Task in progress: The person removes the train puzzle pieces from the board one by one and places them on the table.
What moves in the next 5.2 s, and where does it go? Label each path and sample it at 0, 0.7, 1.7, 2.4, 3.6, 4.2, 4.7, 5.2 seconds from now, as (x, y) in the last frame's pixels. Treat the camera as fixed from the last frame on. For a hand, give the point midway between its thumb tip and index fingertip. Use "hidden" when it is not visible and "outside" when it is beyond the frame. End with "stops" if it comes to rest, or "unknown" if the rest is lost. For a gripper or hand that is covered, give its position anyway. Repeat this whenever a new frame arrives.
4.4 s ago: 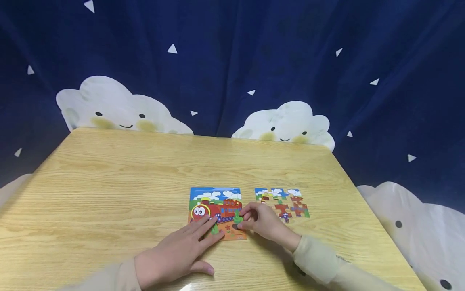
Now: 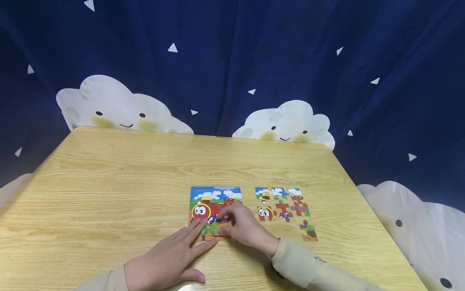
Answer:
puzzle piece with blue wheels and small tree: (216, 226) (244, 226) (286, 229) (286, 229) (289, 230) (289, 230) (289, 230) hidden
puzzle piece with green cactus and train front: hidden hidden hidden hidden (200, 228) (201, 224) (225, 225) hidden
left hand: (215, 258) (215, 257) (215, 256) (216, 251) (204, 254) stops
right hand: (220, 225) (244, 225) (290, 228) (286, 225) (213, 217) (201, 221) (224, 219) unknown

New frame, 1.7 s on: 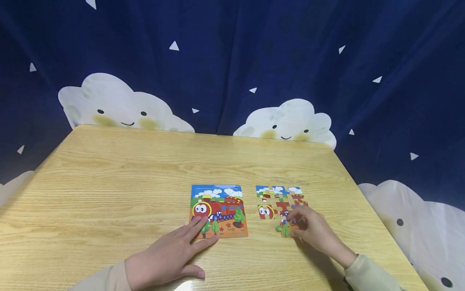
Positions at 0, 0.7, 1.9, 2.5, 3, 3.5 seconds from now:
puzzle piece with green cactus and train front: hidden hidden (201, 226) (202, 222) (225, 223) hidden
left hand: (215, 254) (216, 249) (205, 251) stops
right hand: (290, 227) (287, 224) (214, 215) (202, 219) (224, 218) unknown

